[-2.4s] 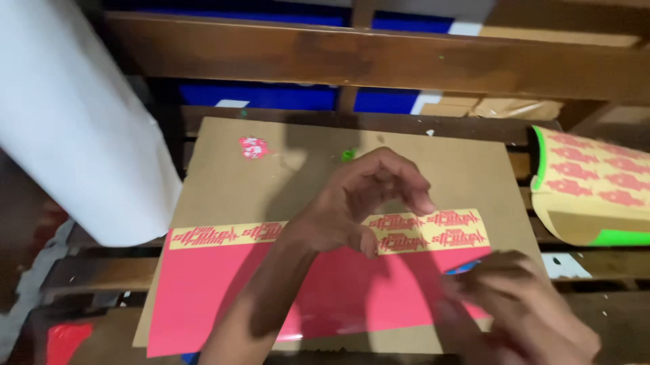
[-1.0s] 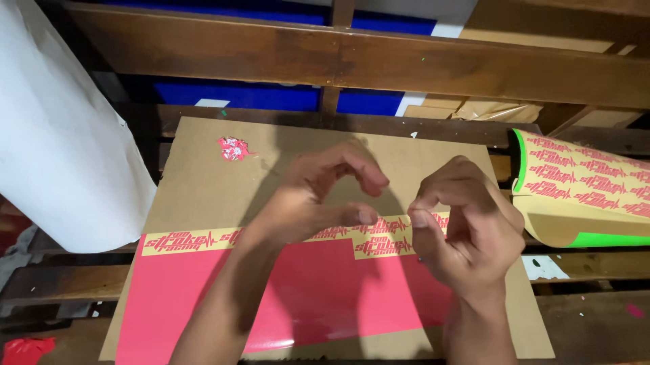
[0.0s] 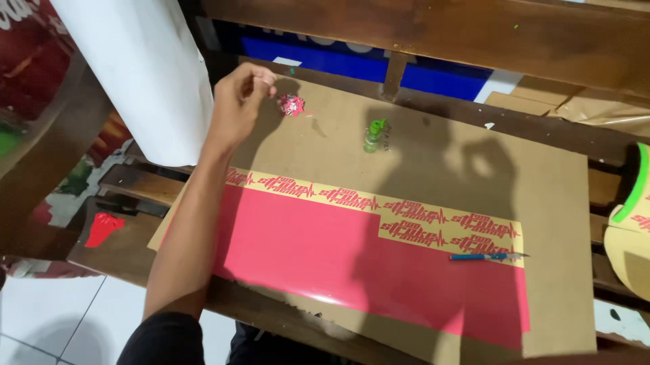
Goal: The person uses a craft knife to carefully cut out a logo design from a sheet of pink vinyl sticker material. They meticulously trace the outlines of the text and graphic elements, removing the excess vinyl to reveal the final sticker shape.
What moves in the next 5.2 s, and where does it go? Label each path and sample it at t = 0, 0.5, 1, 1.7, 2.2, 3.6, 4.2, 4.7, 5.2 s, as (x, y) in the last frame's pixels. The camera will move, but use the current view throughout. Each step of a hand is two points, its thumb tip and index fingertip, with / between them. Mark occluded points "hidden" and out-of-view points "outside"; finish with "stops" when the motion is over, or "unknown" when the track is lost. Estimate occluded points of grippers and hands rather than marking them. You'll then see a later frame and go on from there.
blue craft knife: (485, 257) (485, 257) (485, 257) (487, 214) (451, 208) (450, 207) (456, 210) stops
pink vinyl sheet with logo row: (340, 253) (340, 253) (340, 253) (308, 244) (331, 247) (331, 247) (339, 247) (345, 249) (365, 252)
small bottle with green flip cap: (375, 136) (375, 136) (375, 136) (375, 136) (375, 136) (385, 138) (381, 148) stops
left hand: (264, 77)/(273, 82) (289, 97)/(295, 99) (282, 82)/(283, 85) (357, 254)/(362, 235) (351, 167)/(353, 148) (389, 150)/(390, 118) (375, 285)/(371, 223) (411, 295)/(375, 225) (398, 280)/(350, 227)

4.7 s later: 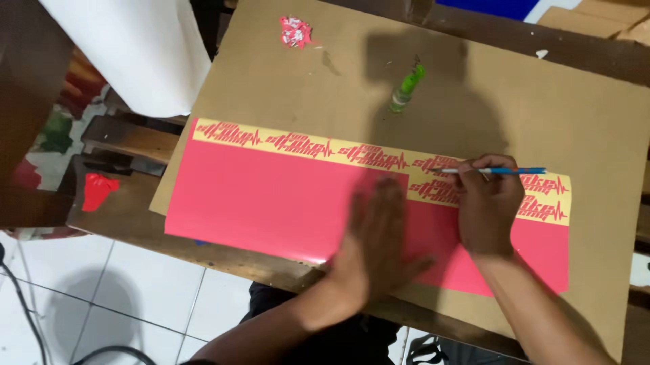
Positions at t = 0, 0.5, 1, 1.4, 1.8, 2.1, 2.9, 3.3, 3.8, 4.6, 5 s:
blue craft knife: (490, 170) (487, 170) (486, 170) (487, 170) (490, 165) (493, 161) (498, 162) (475, 157) (473, 158) (465, 159) (480, 156)
pink vinyl sheet with logo row: (361, 208) (384, 213) (386, 213) (387, 215) (383, 212) (382, 213) (356, 206) (355, 207) (344, 202) (344, 206) (349, 204)
left hand: (435, 259)/(398, 186) (427, 251)/(371, 190) (395, 216)/(345, 166) (405, 238)/(362, 184) (429, 241)/(402, 184) (447, 261)/(422, 192) (379, 228)/(360, 177) (389, 217)/(398, 185) (386, 209)/(387, 181) (391, 211)/(400, 197) (390, 217)/(398, 193)
right hand: (464, 165)/(477, 168) (469, 167)/(480, 166) (471, 163)/(477, 163) (471, 163)/(478, 162) (477, 161)/(480, 157) (481, 158)/(486, 152) (460, 169)/(475, 166) (436, 167)/(447, 159) (437, 171)/(444, 162) (432, 172)/(442, 162) (443, 160)/(456, 155)

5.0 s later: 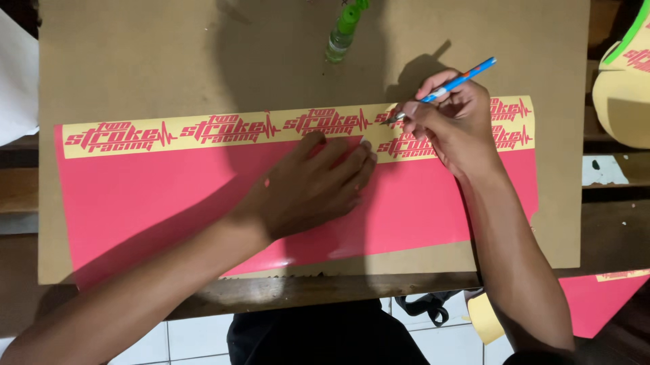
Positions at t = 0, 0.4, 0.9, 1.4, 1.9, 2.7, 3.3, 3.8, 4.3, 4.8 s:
blue craft knife: (440, 92) (443, 91) (447, 91) (447, 92) (444, 97) (448, 91) (387, 115) (388, 114) (407, 120) (454, 118)
pink vinyl sheet with logo row: (308, 185) (306, 182) (305, 181) (304, 181) (299, 181) (278, 185) (273, 190) (269, 192) (260, 187) (258, 188)
left hand: (362, 193)/(366, 164) (362, 206)/(372, 155) (360, 202)/(363, 155) (355, 196)/(358, 155) (348, 185)/(343, 157) (329, 188)/(319, 162) (325, 182)/(317, 164) (321, 182)/(316, 162) (310, 157)/(298, 164) (300, 155)/(303, 165)
right hand: (405, 109)/(417, 99) (407, 103)/(424, 95) (411, 105)/(428, 98) (411, 107)/(430, 98) (408, 109)/(424, 104) (416, 102)/(428, 102) (352, 138)/(364, 118) (351, 140)/(365, 120) (380, 126)/(384, 121) (415, 115)/(434, 108)

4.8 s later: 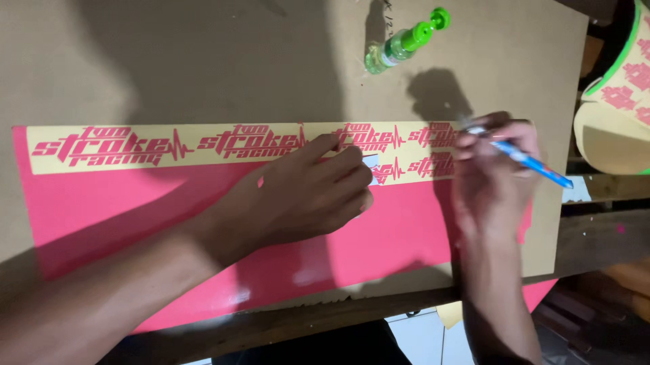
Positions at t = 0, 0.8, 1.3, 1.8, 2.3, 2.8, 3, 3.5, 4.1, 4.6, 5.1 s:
blue craft knife: (516, 154) (464, 152) (475, 143) (466, 141) (458, 139) (455, 139) (457, 137) (457, 137) (463, 145) (460, 143) (477, 134)
left hand: (347, 179)/(346, 188) (346, 176)/(340, 191) (343, 172)/(338, 188) (340, 170)/(341, 182) stops
right hand: (472, 145)/(493, 140) (413, 156)/(430, 158) (432, 143)/(442, 141) (415, 145)/(434, 150) (412, 139)/(430, 146) (408, 139)/(428, 146) (408, 138)/(428, 147) (409, 140)/(427, 147) (416, 144)/(434, 151) (414, 141)/(429, 150) (433, 131)/(447, 139)

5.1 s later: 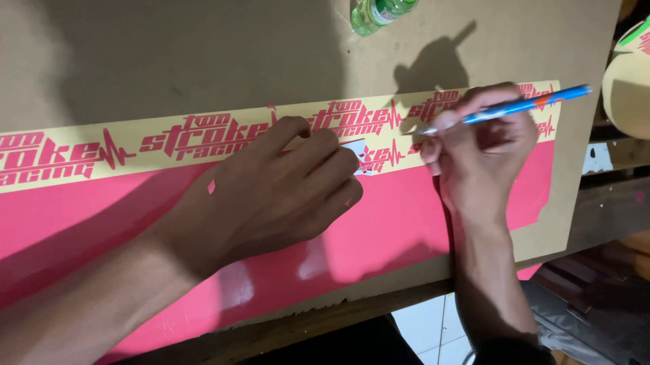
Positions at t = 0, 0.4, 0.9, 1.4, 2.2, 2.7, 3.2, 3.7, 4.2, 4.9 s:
blue craft knife: (498, 112) (446, 119) (469, 121) (476, 130) (452, 122) (448, 118) (455, 115) (457, 123) (453, 117) (454, 117)
right hand: (440, 109)/(459, 118) (382, 124)/(407, 127) (402, 118)/(427, 127) (409, 132)/(435, 140) (397, 132)/(419, 137) (392, 122)/(411, 126) (397, 118)/(418, 122) (400, 127)/(420, 135) (397, 119)/(415, 123) (396, 119)/(416, 123)

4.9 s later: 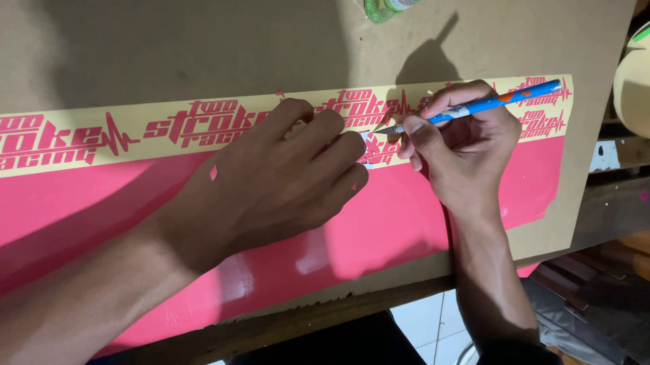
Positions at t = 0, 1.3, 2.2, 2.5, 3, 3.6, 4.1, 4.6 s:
blue craft knife: (468, 108) (469, 120) (462, 125) (462, 124) (458, 129) (498, 121) (501, 117) (469, 109)
pink vinyl sheet with logo row: (280, 201) (281, 199) (281, 199) (281, 198) (281, 199) (275, 213) (287, 215) (270, 213)
left hand: (329, 146)/(322, 170) (326, 142)/(316, 172) (331, 140)/(318, 171) (333, 142)/(321, 169) (332, 141)/(318, 168) (331, 145)/(318, 176) (306, 165)/(298, 198) (305, 172)/(292, 188)
right hand: (408, 110)/(429, 115) (406, 131)/(427, 135) (400, 140)/(423, 140) (397, 141)/(422, 140) (400, 145)/(419, 143) (446, 128)/(472, 125) (443, 124)/(465, 121) (411, 113)/(434, 115)

